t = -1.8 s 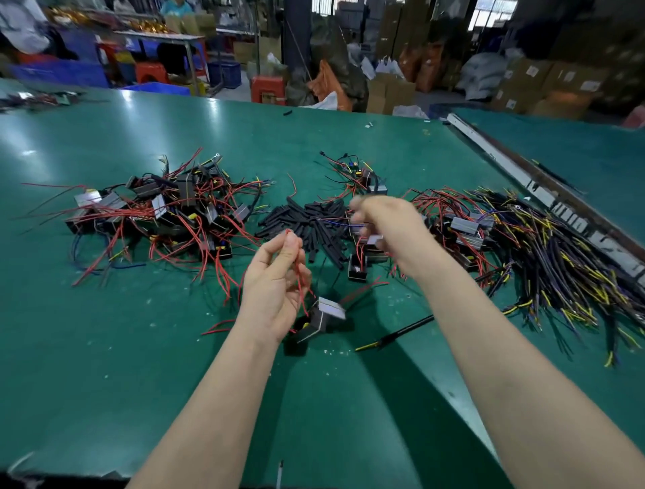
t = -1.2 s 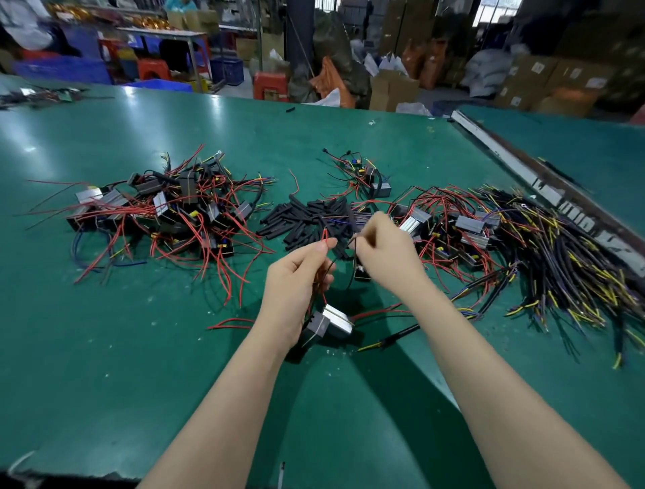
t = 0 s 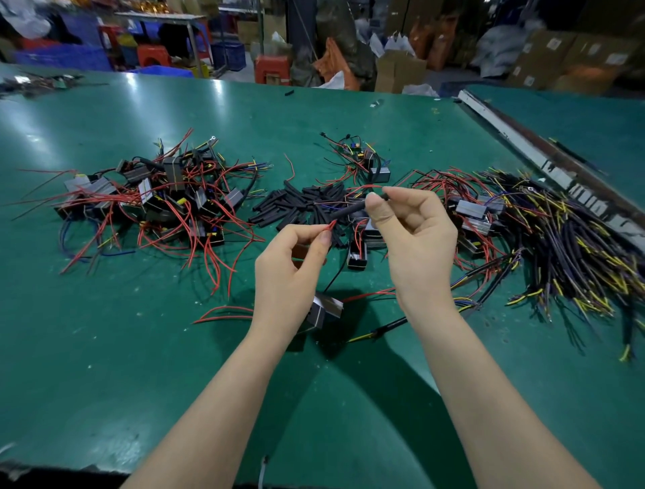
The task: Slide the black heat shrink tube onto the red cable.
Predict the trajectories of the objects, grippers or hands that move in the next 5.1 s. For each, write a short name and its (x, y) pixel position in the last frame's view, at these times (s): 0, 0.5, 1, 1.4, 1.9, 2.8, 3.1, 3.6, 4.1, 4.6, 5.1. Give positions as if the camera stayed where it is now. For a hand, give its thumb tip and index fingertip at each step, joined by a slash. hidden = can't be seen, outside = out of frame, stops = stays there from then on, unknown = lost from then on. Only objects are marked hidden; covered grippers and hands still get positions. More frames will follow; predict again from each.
silver component with red and black wires: (324, 310) (322, 311) (322, 311) (321, 313) (319, 317) (327, 302) (328, 312) (334, 330) (308, 322) (311, 325) (313, 327)
black heat shrink tube: (352, 209) (350, 209) (354, 215) (347, 230) (347, 249) (337, 254) (334, 256) (324, 255) (313, 254) (304, 248) (311, 252)
left hand: (326, 232)/(334, 230) (322, 234)/(329, 232) (325, 236)/(331, 235) (335, 250)/(326, 217) (334, 268)/(339, 249) (337, 267)/(321, 245) (344, 262)/(335, 263) (344, 250)/(338, 245) (316, 255)/(313, 258) (321, 244)/(322, 252) (329, 246)/(343, 251)
right hand: (370, 196)/(386, 192) (370, 195)/(386, 194) (372, 199)/(387, 197) (359, 208)/(369, 202) (355, 222)/(365, 211) (334, 235)/(355, 214) (335, 238)/(342, 228) (335, 229)/(333, 230) (343, 212)/(335, 210) (341, 215)/(331, 212) (378, 196)/(374, 202)

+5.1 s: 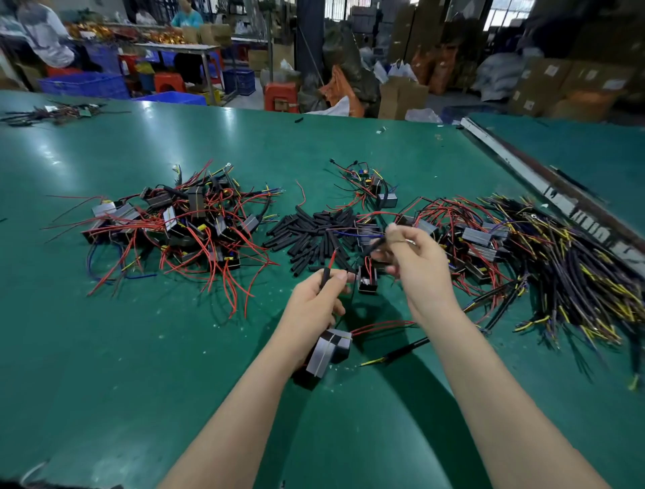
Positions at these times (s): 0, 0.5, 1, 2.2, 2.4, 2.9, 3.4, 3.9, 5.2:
silver component with red and black wires: (326, 352) (327, 356) (327, 355) (325, 356) (325, 357) (327, 358) (326, 356) (324, 358) (342, 352)
black heat shrink tube: (324, 278) (332, 282) (332, 284) (329, 285) (331, 286) (331, 286) (330, 287) (329, 288) (339, 308)
black heat shrink tube: (376, 245) (382, 252) (384, 254) (380, 258) (381, 257) (385, 254) (368, 270) (358, 275) (353, 305)
black cable with yellow and purple leads: (406, 349) (406, 349) (406, 349) (406, 349) (406, 349) (406, 349) (406, 349) (406, 349) (455, 289)
left hand: (342, 272)/(355, 277) (350, 277)/(364, 285) (351, 276)/(369, 286) (347, 279)/(361, 287) (351, 282)/(362, 290) (349, 280)/(365, 290) (352, 282)/(357, 284) (354, 283)/(353, 292) (348, 270)/(360, 270)
right hand: (389, 225)/(385, 230) (403, 236)/(401, 239) (398, 237)/(402, 238) (393, 241)/(396, 247) (395, 240)/(396, 246) (402, 240)/(406, 245) (373, 255)/(377, 254) (363, 264)/(356, 270) (417, 277)/(425, 281)

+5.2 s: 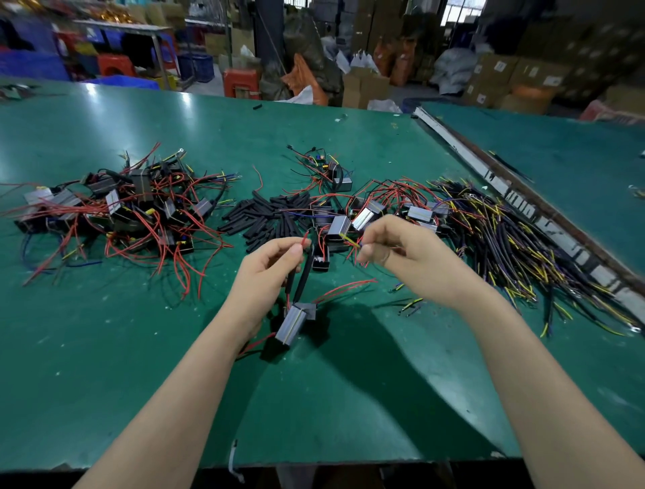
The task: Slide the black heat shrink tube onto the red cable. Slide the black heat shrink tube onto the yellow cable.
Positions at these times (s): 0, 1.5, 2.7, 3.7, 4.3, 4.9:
silver component with red and black wires: (294, 323) (297, 337) (319, 334) (323, 337) (322, 340) (322, 344)
black heat shrink tube: (290, 281) (313, 305) (335, 304) (335, 299) (328, 299) hidden
black heat shrink tube: (303, 278) (330, 294) (354, 300) (353, 299) (347, 302) (347, 302)
black cable with yellow and purple leads: (388, 254) (455, 233) hidden hidden hidden hidden
black cable with yellow and purple leads: hidden hidden hidden (457, 191) (405, 256) (449, 237)
left hand: (298, 246)/(309, 245) (333, 271)/(339, 268) (353, 274)/(359, 270) (355, 265)/(364, 264) (348, 255)/(351, 263) (358, 268)/(364, 272)
right hand: (359, 248)/(364, 250) (447, 232)/(438, 227) (520, 246)/(544, 241) (439, 222)/(432, 217) (408, 231)/(418, 202) (476, 220)/(461, 222)

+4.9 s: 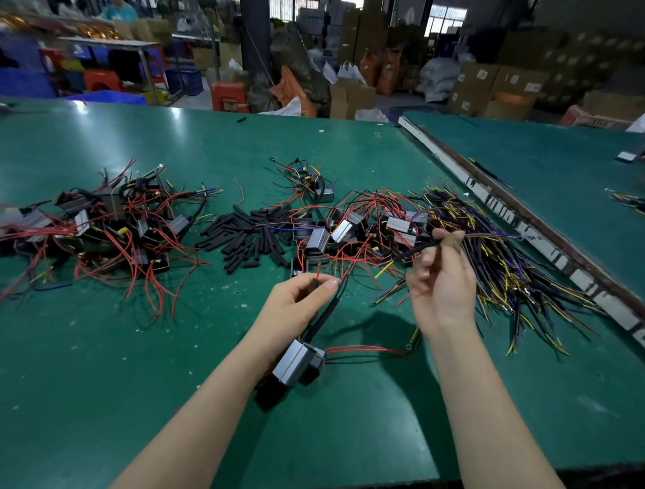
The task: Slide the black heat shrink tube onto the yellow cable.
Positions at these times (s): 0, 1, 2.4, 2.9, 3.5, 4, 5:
silver component with red and black wires: (296, 362) (297, 365) (297, 366) (295, 369) (298, 378) (295, 370) (282, 370)
black heat shrink tube: (322, 318) (314, 320) (317, 312) (316, 315) (315, 318) (299, 333) (306, 326)
black cable with yellow and purple leads: (423, 247) (394, 251) (395, 251) (387, 253) (389, 253) (370, 293) (366, 238)
left hand: (333, 282)/(339, 286) (332, 280)/(335, 279) (323, 271)/(328, 266) (319, 277)/(328, 274) (325, 274)/(330, 282) (316, 275)/(317, 284) (319, 279)/(321, 283)
right hand: (449, 229)/(434, 233) (337, 272)/(336, 284) (335, 262)/(331, 279) (331, 273)/(326, 288) (332, 271)/(330, 286) (329, 276)/(327, 278) (328, 266)/(337, 292)

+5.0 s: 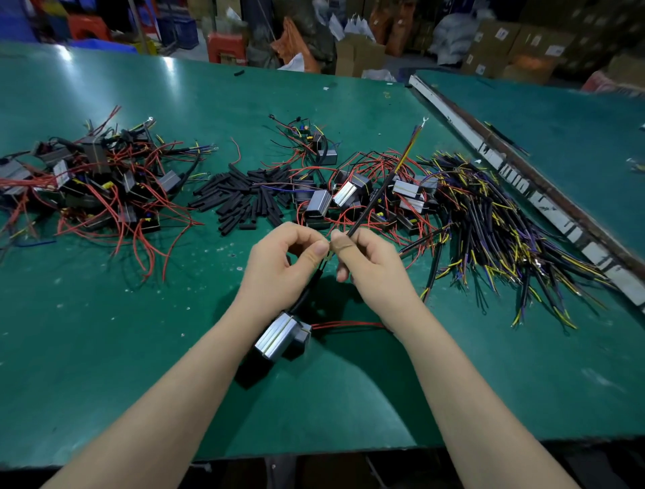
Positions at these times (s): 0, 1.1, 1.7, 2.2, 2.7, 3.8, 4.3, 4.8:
silver component with red and black wires: (281, 335) (265, 336) (266, 334) (267, 335) (270, 331) (269, 341) (262, 340) (267, 333)
black cable with yellow and purple leads: (374, 200) (349, 214) (370, 189) (366, 243) (369, 202) (347, 244) (340, 241) (337, 258)
left hand: (322, 242)/(324, 246) (331, 270)/(332, 271) (327, 251)/(329, 257) (324, 266)/(318, 273) (321, 242)/(324, 250) (351, 272)/(350, 282) (342, 296)/(308, 255) (323, 287)/(322, 271)
right hand: (332, 229)/(341, 257) (333, 255)/(336, 258) (336, 234)/(349, 258) (329, 254)/(328, 254) (330, 253)/(330, 265) (345, 226)/(342, 245) (346, 230)/(344, 226) (335, 245)/(334, 246)

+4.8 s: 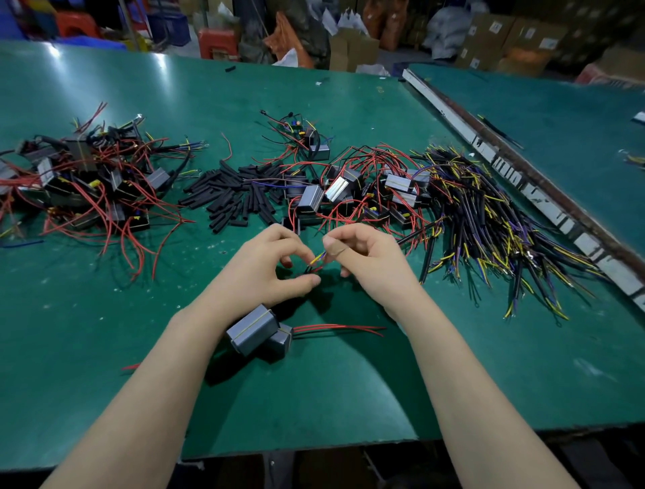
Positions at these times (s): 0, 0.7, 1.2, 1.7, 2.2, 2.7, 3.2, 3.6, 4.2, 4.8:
silver component with red and black wires: (258, 330) (259, 329) (258, 334) (258, 333) (262, 333) (280, 327) (277, 326) (287, 322) (288, 320) (306, 312)
black heat shrink tube: hidden hidden hidden hidden hidden (290, 277) (287, 280) hidden hidden (307, 267)
black cable with yellow and purple leads: (328, 253) (334, 251) (335, 253) (347, 233) (346, 228) (357, 195) (374, 228) (395, 240) (393, 255) (402, 236)
left hand: (314, 283)/(313, 267) (307, 268)/(305, 266) (317, 261)/(308, 270) (314, 251)/(308, 262) (309, 251)/(302, 247) (305, 224)/(316, 244) (303, 224)/(309, 246) (322, 237)/(327, 243) (308, 238)/(313, 246) (322, 227)/(324, 211)
right hand: (325, 240)/(324, 241) (333, 241)/(335, 239) (327, 248)/(330, 247) (322, 245)/(321, 262) (324, 245)/(321, 256) (330, 229)/(323, 234) (313, 242)/(310, 253) (328, 233)/(342, 239) (315, 231)/(323, 246) (337, 217)/(340, 224)

